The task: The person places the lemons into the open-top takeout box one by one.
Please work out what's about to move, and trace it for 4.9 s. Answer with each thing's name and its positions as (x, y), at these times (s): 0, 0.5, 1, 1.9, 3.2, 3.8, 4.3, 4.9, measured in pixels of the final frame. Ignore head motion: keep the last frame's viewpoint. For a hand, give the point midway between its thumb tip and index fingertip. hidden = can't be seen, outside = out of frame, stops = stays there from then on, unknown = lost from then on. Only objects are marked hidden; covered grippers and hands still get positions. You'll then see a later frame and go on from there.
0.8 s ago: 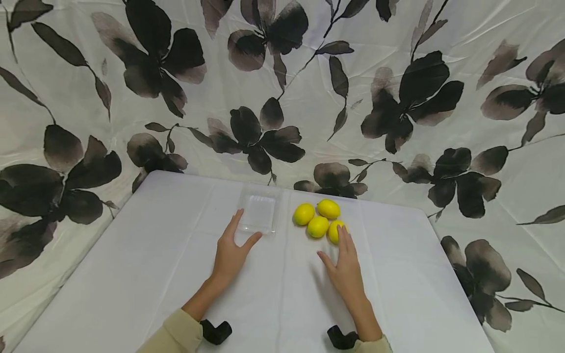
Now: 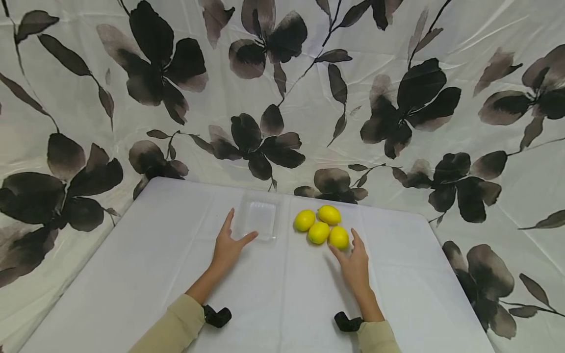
yellow lemon: (338, 237) (338, 237) (339, 237) (339, 234) (306, 213) (278, 214) (264, 220) (259, 227)
right hand: (332, 235) (332, 233) (331, 233) (331, 230) (298, 211) (271, 211) (256, 218) (250, 222)

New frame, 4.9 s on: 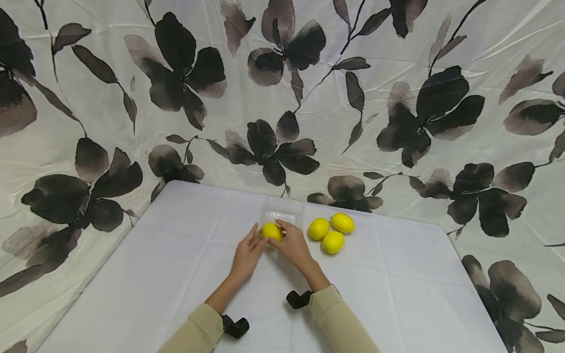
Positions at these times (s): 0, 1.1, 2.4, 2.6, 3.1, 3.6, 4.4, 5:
yellow lemon: (333, 242) (333, 242) (333, 242) (333, 241) (334, 240) (334, 230) (320, 223) (304, 220)
right hand: (264, 227) (292, 217) (322, 230) (324, 231) (325, 232) (324, 224) (309, 216) (293, 215)

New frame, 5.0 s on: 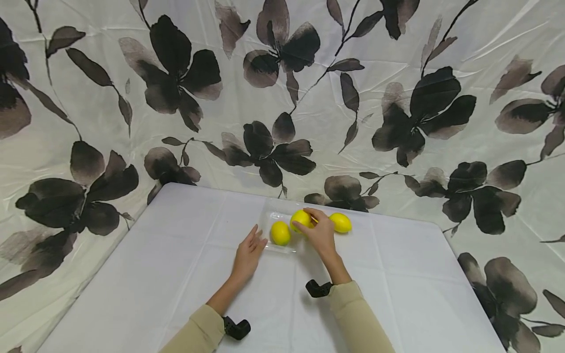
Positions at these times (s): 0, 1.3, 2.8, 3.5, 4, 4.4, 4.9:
yellow lemon: (301, 221) (278, 217) stops
yellow lemon: (316, 229) (316, 229) (317, 230) (317, 228) (319, 222) (315, 217) (302, 214)
right hand: (290, 215) (285, 221) (307, 225) (307, 226) (309, 220) (306, 214) (294, 211)

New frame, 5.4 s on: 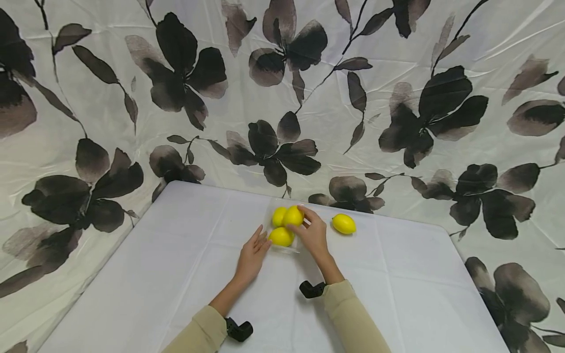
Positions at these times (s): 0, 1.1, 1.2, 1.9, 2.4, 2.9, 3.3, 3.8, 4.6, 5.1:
yellow lemon: (343, 224) (343, 224) (343, 224) (344, 224) (345, 225) (342, 226) (333, 220) (321, 216) (292, 216) (280, 220)
right hand: (285, 213) (303, 213) (307, 212) (331, 217) (336, 220) (335, 221) (328, 216) (314, 212) (285, 213) (271, 220)

